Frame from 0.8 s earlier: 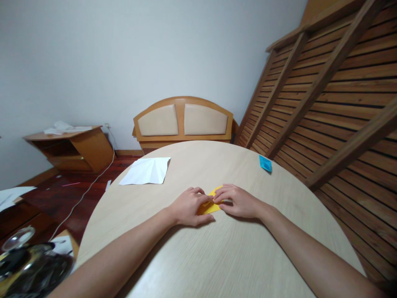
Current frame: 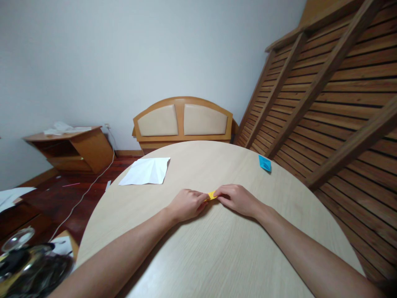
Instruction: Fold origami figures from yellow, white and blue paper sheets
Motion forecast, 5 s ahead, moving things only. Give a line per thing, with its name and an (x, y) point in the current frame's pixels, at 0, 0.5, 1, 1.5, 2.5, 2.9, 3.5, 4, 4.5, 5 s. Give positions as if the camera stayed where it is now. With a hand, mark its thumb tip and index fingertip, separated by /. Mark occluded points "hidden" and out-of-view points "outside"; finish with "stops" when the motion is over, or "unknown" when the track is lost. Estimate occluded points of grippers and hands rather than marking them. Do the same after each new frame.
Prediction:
left hand: (206, 203)/(207, 202) (201, 197)/(209, 193) (208, 202)/(210, 199) (205, 203)/(208, 202) (209, 207)/(210, 207) (209, 208)/(211, 205) (209, 208)/(212, 206) (207, 201)/(210, 201) (206, 199)/(208, 200) (206, 198)/(207, 199)
right hand: (219, 197)/(213, 199) (222, 196)/(215, 197) (219, 198)/(214, 200) (216, 202)/(214, 202) (216, 204)/(214, 204) (215, 203)/(212, 202) (214, 203)/(211, 202) (213, 197)/(207, 197) stops

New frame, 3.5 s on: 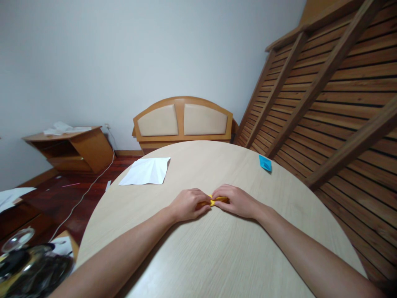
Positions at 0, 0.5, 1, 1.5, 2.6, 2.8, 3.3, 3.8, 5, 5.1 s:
yellow origami paper: (213, 202) (212, 199) (210, 197) (210, 198) (212, 201) (211, 200) (209, 180) (217, 180) (209, 185) (209, 185)
left hand: (210, 208)/(212, 206) (207, 201)/(210, 201) (207, 199)/(209, 200) (206, 198)/(207, 199) (207, 201)/(206, 202) (206, 198)/(206, 199) (200, 184)/(200, 185) (208, 192)/(209, 190) (210, 191)/(205, 188) (210, 191)/(205, 188)
right hand: (215, 203)/(211, 202) (214, 197)/(208, 197) (214, 197)/(211, 199) (215, 199)/(210, 201) (214, 199)/(212, 202) (213, 197)/(210, 196) (211, 188)/(220, 179) (209, 191)/(215, 183) (210, 195)/(207, 187) (211, 191)/(209, 188)

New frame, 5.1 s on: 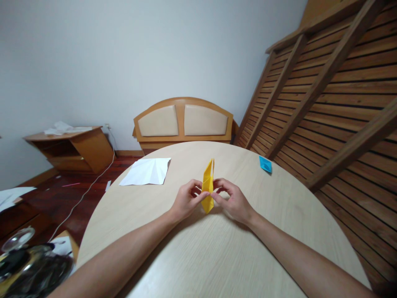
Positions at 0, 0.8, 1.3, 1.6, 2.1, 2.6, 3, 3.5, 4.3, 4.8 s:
yellow origami paper: (208, 186) (210, 196) (211, 205) (212, 211) (213, 211) (212, 199) stops
left hand: (210, 192)/(205, 190) (210, 191)/(207, 195) (214, 199)/(209, 200) (217, 207)/(209, 206) (217, 205)/(212, 205) (208, 194)/(210, 181) (204, 200)/(213, 192) (205, 201)/(213, 192) (205, 198)/(211, 192) (206, 199)/(209, 197)
right hand: (211, 193)/(208, 189) (209, 193)/(212, 193) (210, 196)/(213, 197) (212, 190)/(216, 196) (216, 184)/(214, 179) (213, 189)/(215, 189) (215, 190)/(211, 187) (216, 192)/(210, 187) (217, 196)/(210, 187) (215, 197)/(211, 188)

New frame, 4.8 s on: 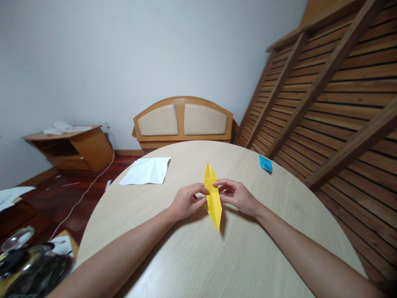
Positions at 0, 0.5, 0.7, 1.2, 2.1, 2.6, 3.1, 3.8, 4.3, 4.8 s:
yellow origami paper: (213, 196) (210, 195) (211, 196) (212, 198) (210, 190) (211, 186) (209, 180) (209, 183) (209, 182) (211, 186)
left hand: (207, 198)/(210, 197) (207, 192)/(205, 194) (207, 192)/(204, 192) (207, 191)/(209, 192) (206, 192)/(210, 188) (205, 192)/(210, 187) (206, 190)/(204, 189) (207, 192)/(203, 189) (205, 191)/(205, 191) (203, 193)/(208, 192)
right hand: (216, 196)/(212, 187) (211, 193)/(210, 191) (212, 191)/(212, 189) (214, 188)/(213, 187) (213, 191)/(209, 187) (214, 193)/(209, 189) (213, 193)/(211, 194) (213, 190)/(214, 188) (214, 190)/(215, 189) (217, 191)/(212, 191)

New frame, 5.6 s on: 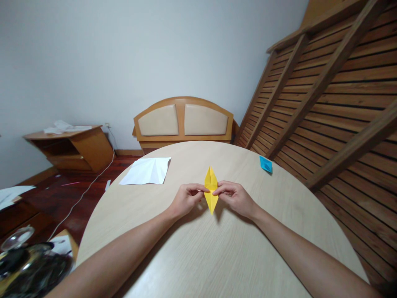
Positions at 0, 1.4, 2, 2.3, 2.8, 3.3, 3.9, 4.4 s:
left hand: (204, 193)/(210, 193) (205, 191)/(206, 190) (207, 190)/(206, 189) (208, 192)/(204, 184) (207, 193)/(208, 186) (206, 192)/(211, 186) (206, 191)/(209, 190) (209, 197)/(209, 198)
right hand: (217, 195)/(212, 196) (217, 192)/(214, 195) (213, 192)/(210, 191) (213, 193)/(215, 183) (213, 193)/(216, 185) (213, 193)/(213, 185) (214, 191)/(211, 191) (212, 196)/(213, 199)

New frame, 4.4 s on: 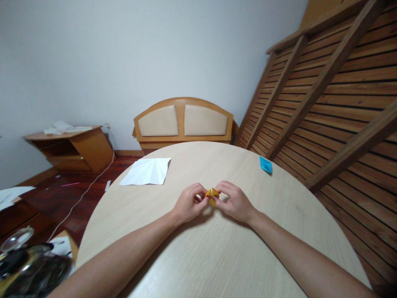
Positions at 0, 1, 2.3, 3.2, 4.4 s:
right hand: (212, 197)/(213, 200) (219, 194)/(218, 196) (217, 200)/(216, 201) (221, 192)/(220, 195) (224, 185)/(223, 187)

